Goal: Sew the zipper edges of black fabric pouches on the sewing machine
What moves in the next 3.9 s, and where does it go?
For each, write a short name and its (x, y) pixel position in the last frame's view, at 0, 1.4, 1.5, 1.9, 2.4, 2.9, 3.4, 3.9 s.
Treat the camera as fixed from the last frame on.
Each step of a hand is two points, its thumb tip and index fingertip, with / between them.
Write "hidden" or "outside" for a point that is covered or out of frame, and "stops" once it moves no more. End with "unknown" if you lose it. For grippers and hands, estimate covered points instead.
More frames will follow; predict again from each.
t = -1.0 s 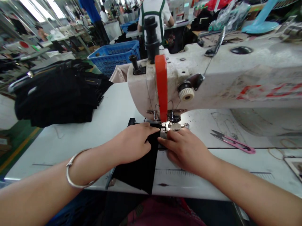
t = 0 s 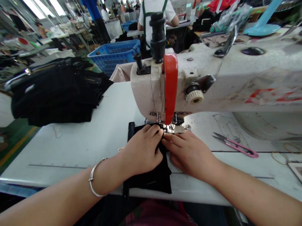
black fabric zipper pouch: (150, 169) (147, 150) (147, 151) (147, 151) (146, 145) (146, 132) (144, 122) (139, 108)
left hand: (159, 146)/(163, 137) (158, 189)/(167, 183) (158, 189)/(168, 183) (158, 189)/(166, 188) (156, 188)/(165, 183) (156, 165)/(163, 163) (157, 145)/(162, 143) (158, 128)/(161, 129)
right hand: (174, 153)/(162, 143) (174, 201)/(166, 199) (177, 203)/(168, 201) (178, 203)/(169, 196) (176, 198)/(163, 188) (172, 174)/(162, 167) (169, 156)/(163, 148) (169, 149)/(163, 139)

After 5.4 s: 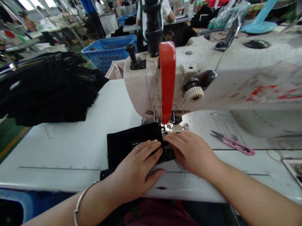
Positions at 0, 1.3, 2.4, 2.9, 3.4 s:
black fabric zipper pouch: (130, 146) (131, 112) (129, 119) (129, 116) (129, 115)
left hand: (162, 170)/(164, 151) (151, 134)/(156, 129) (158, 132)/(160, 133) (158, 129)/(160, 129) (157, 128)/(159, 128)
right hand: (176, 146)/(164, 141) (175, 132)/(181, 137) (169, 136)/(164, 134) (170, 133)/(164, 131) unknown

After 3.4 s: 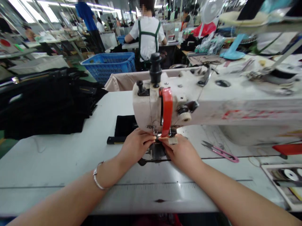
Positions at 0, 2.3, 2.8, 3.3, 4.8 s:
black fabric zipper pouch: (28, 102) (4, 103) (10, 100) hidden hidden
left hand: (153, 140)/(155, 140) (50, 111)/(47, 102) (49, 108)/(46, 100) outside (130, 215)/(132, 192)

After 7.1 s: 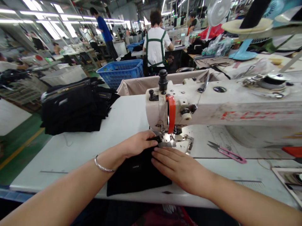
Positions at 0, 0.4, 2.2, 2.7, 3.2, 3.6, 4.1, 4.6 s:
black fabric zipper pouch: (139, 169) (143, 149) stops
left hand: (157, 141)/(160, 142) (161, 123)/(163, 122) (156, 147)/(167, 143) (155, 145)/(166, 142) stops
right hand: (169, 171)/(155, 163) (160, 152)/(153, 144) unknown

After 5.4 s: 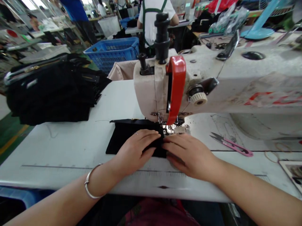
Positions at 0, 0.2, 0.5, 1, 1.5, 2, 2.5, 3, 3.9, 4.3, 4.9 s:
black fabric zipper pouch: (134, 137) (134, 136) (134, 133) (136, 128) (137, 128) (135, 126) (131, 116) (130, 113) (153, 167) (148, 160) (143, 150)
left hand: (152, 147)/(162, 137) (154, 147)/(165, 138) (155, 143)/(165, 136) (157, 145)/(163, 142) (156, 146)/(162, 143) (157, 146)/(163, 144) (157, 131)/(161, 131) (156, 127)/(160, 125) (153, 139)/(162, 133) (150, 135)/(160, 130) (127, 162)/(133, 162)
right hand: (171, 156)/(164, 152) (168, 160)/(162, 158) (166, 159)/(160, 154) (169, 154)/(163, 151) (174, 151)/(165, 147) (173, 152)/(163, 146) (170, 143)/(163, 136) (170, 143)/(163, 137) (171, 143)/(164, 138) (169, 142)/(162, 135) (164, 158)/(161, 136)

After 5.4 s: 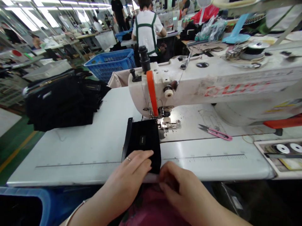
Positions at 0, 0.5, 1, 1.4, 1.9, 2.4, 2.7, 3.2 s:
black fabric zipper pouch: (143, 143) (145, 144) (145, 144) (145, 144) (145, 144) (145, 139) (143, 134) (143, 125)
left hand: (145, 167)/(153, 163) (153, 171)/(159, 166) (155, 172)/(163, 168) (154, 175)/(162, 172) (156, 178)/(163, 174) (157, 154)/(163, 142) (157, 156)/(162, 144) (152, 149)/(158, 148)
right hand: (165, 179)/(163, 178) (166, 178)/(163, 176) (171, 181)/(167, 179) (169, 181)/(164, 180) (169, 178)/(164, 174) (170, 178)/(161, 176) (165, 169)/(159, 168) (164, 153)/(158, 151)

